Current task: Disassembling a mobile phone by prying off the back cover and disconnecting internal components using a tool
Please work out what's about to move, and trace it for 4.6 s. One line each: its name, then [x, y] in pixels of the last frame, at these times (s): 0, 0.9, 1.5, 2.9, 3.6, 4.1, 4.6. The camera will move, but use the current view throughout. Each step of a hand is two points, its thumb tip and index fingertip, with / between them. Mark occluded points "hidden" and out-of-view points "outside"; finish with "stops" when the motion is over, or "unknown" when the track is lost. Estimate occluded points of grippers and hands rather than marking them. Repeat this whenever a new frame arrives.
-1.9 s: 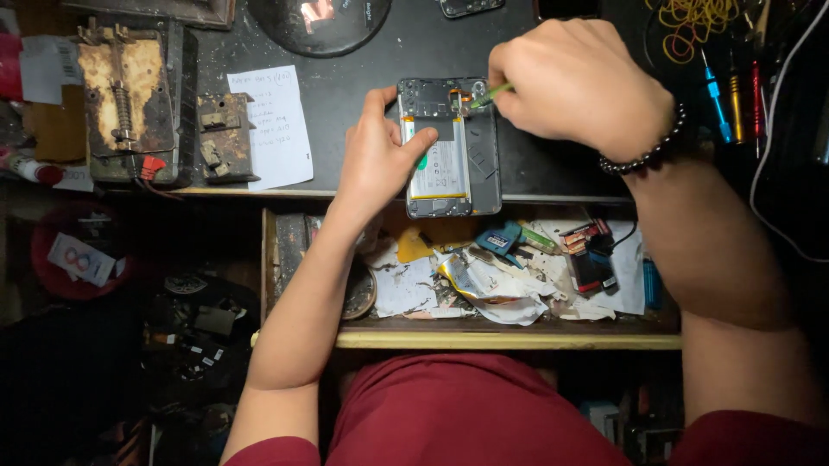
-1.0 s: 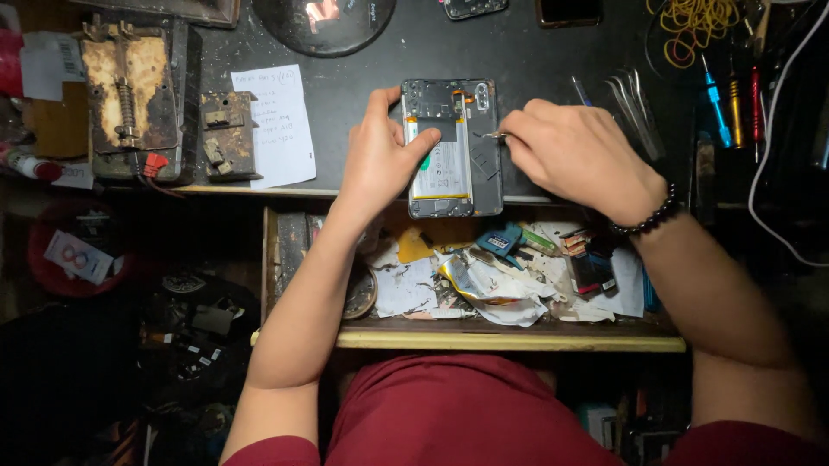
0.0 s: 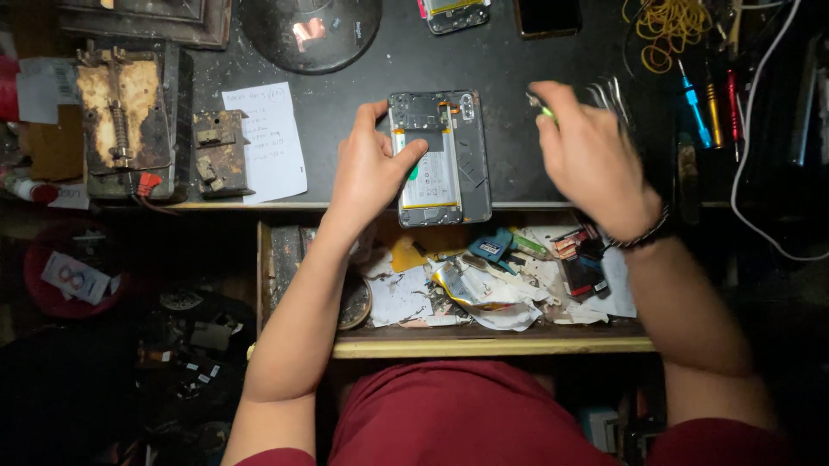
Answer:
green precision screwdriver: [549, 114] [565, 142] stops
curved metal tweezers: [605, 104] [603, 101] [609, 66] [472, 129] [468, 131] stops
right hand: [547, 123]/[533, 93] [608, 107]/[613, 91] [610, 85]/[623, 84] [472, 130]/[466, 125] stops

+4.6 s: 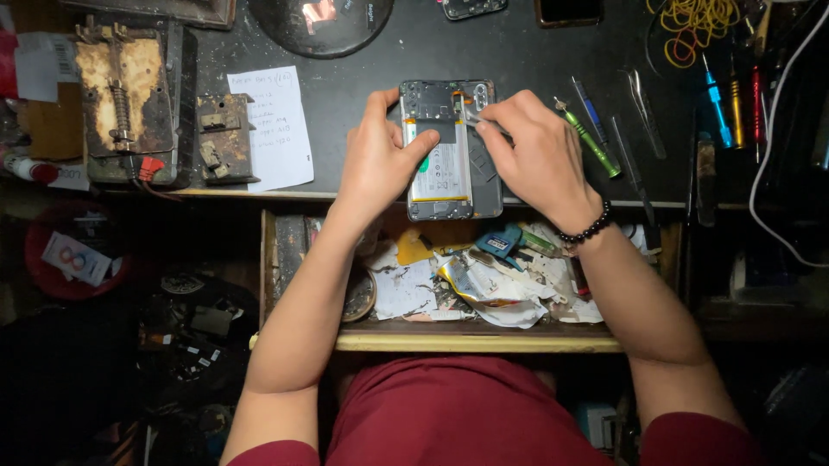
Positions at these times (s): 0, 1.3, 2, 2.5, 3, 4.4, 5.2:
curved metal tweezers: [487, 123] [489, 126] [488, 127] [486, 124] [490, 123] [488, 107] [494, 99]
left hand: [431, 135]/[398, 95] [431, 136]/[398, 97] [431, 135]/[401, 100] [432, 135]/[402, 100] [433, 135]/[401, 100] [442, 139]/[417, 111] [455, 108]/[449, 114]
right hand: [484, 125]/[484, 119] [492, 130]/[487, 124] [495, 129]/[493, 128] [494, 127]/[490, 124] [490, 128]/[485, 115] [465, 105]/[464, 109] [474, 104]/[471, 108]

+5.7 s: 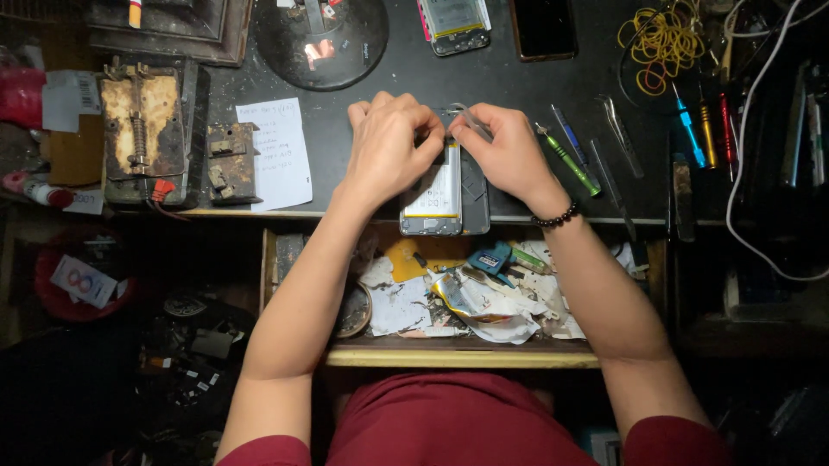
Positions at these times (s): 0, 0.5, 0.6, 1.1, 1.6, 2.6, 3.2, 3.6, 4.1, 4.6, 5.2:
opened phone body with exposed battery: [433, 175] [433, 174] [433, 175] [432, 174] [430, 172] [430, 172] [430, 172] [429, 170] [428, 170] [416, 169] [352, 136]
curved metal tweezers: [477, 123] [465, 132] [465, 132] [458, 136] [446, 137] [464, 130] [489, 144] [488, 164] [493, 162] [498, 164] [514, 142]
left hand: [441, 134]/[431, 144] [436, 129]/[429, 145] [434, 129]/[429, 144] [434, 127]/[432, 140] [425, 121]/[431, 138] [410, 127]/[412, 141] [434, 155]/[421, 143] [416, 204]/[392, 196] [413, 218]/[401, 201] [394, 218]/[391, 200] [346, 201]/[341, 162]
right hand: [460, 127]/[451, 128] [452, 139]/[450, 121] [453, 135]/[451, 126] [453, 129]/[453, 130] [459, 129]/[455, 132] [470, 134]/[453, 126] [477, 147]/[475, 151] [482, 171]/[477, 162] [486, 170]/[481, 161] [487, 173]/[489, 166] [513, 154]/[510, 142]

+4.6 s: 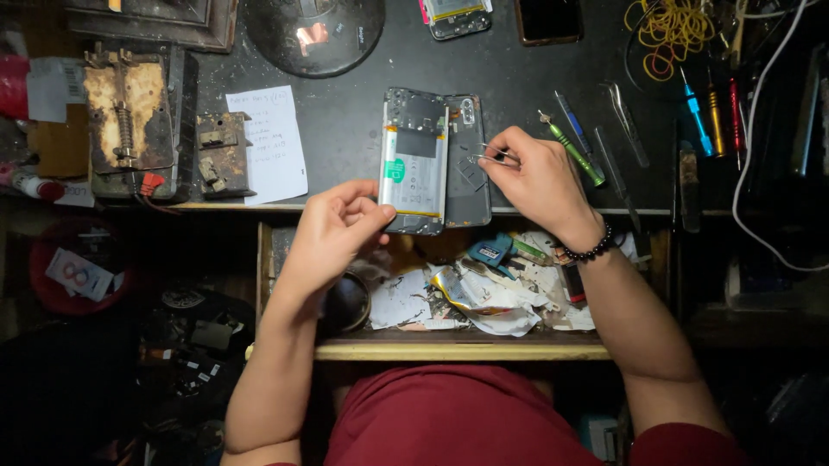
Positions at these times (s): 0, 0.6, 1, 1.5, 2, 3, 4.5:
opened phone body with exposed battery: [414, 160] [347, 127] [382, 122] [375, 146] [398, 171] [403, 189] [398, 192]
green precision screwdriver: [573, 149] [573, 149] [573, 149] [573, 149] [573, 149] [459, 181] [428, 183]
curved metal tweezers: [503, 159] [522, 136] [637, 110] [616, 132] [618, 157] stops
left hand: [393, 212]/[389, 193] [342, 196]/[336, 155] [373, 201]/[392, 130] [381, 205]/[398, 161] [404, 216]/[419, 165] [360, 154]/[435, 166] [362, 169]/[419, 190]
right hand: [488, 164]/[490, 157] [516, 144]/[512, 132] [644, 122]/[644, 110] [621, 145]/[630, 131] [620, 148]/[628, 124] [474, 190]/[458, 166] [454, 183]/[439, 201]

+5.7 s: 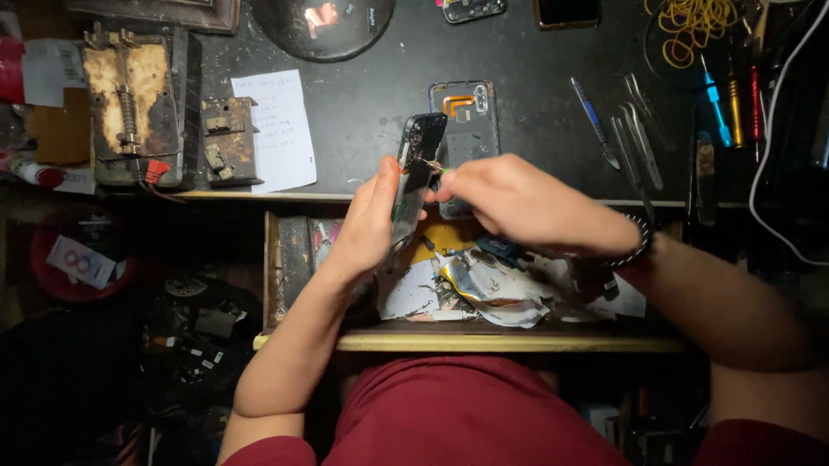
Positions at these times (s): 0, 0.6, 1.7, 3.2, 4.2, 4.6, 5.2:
left hand: [389, 160]/[430, 185] [393, 164]/[433, 184] [391, 160]/[435, 184] [383, 157]/[433, 174] [382, 160]/[431, 172] [374, 156]/[425, 174] [371, 156]/[424, 168]
right hand: [443, 174]/[456, 218] [460, 168]/[457, 214] [466, 171]/[453, 159] [447, 165]/[479, 192] [455, 179]/[464, 170] [443, 167]/[471, 169] [449, 173]/[471, 167]

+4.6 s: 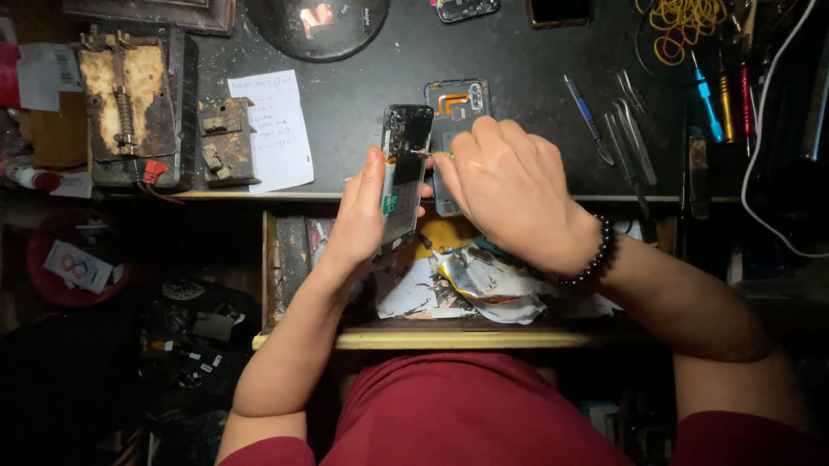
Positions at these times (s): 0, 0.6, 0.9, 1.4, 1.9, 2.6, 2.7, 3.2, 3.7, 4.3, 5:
green precision screwdriver: [447, 155] [450, 156] [492, 155] [527, 143] [470, 154] [406, 165] [406, 165] [405, 166] [433, 179] [424, 180] [427, 183]
left hand: [372, 152]/[423, 169] [369, 151]/[422, 163] [349, 139]/[409, 139] [354, 140]/[422, 144] [361, 140]/[426, 148] [366, 145]/[423, 156] [365, 145]/[424, 157] [365, 145]/[426, 160] [362, 152]/[392, 116] [380, 161]/[393, 113] [385, 168]/[398, 117]
right hand: [440, 161]/[469, 162] [447, 167]/[468, 161] [484, 159]/[485, 142] [468, 173]/[477, 166] [468, 165]/[468, 154] [419, 176]/[407, 154] [419, 177]/[407, 154] [418, 178]/[406, 156] [430, 182]/[428, 181] [421, 194]/[422, 172] [426, 178]/[432, 229]

